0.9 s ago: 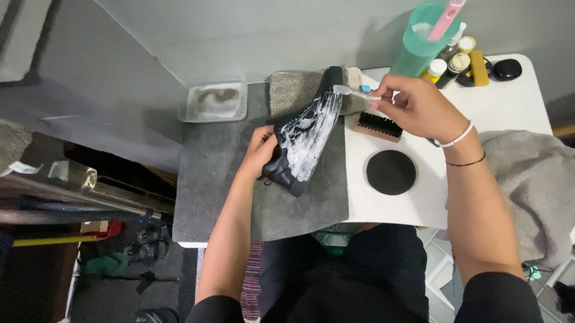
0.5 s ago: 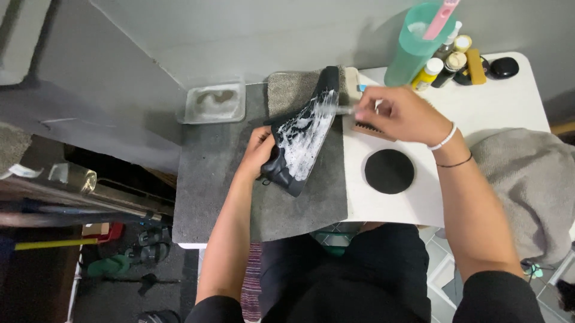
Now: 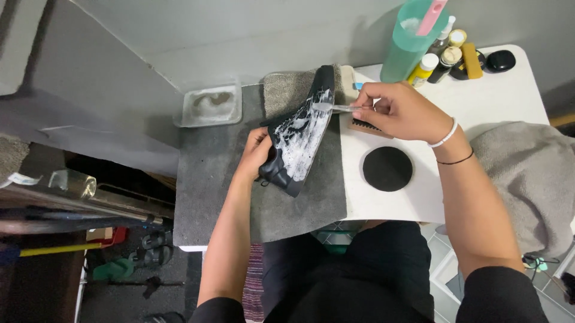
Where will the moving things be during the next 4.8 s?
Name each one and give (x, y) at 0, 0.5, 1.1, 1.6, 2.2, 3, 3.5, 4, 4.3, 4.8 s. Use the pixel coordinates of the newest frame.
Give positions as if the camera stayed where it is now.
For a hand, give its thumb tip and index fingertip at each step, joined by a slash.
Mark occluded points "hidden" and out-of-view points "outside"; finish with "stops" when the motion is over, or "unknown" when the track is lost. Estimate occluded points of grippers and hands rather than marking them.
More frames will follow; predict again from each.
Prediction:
clear toothbrush: (340, 108) (344, 97) (342, 115) (341, 112) (346, 100) (344, 112) (342, 116) (342, 113) (339, 112) (343, 96)
right hand: (359, 115)/(360, 116) (364, 104)/(363, 105) (359, 122)/(360, 123) (358, 118)/(356, 120) (364, 107)/(365, 107) (359, 118)/(361, 119) (361, 121)/(360, 121) (358, 117)/(358, 116) (357, 119)/(356, 121) (363, 104)/(362, 101)

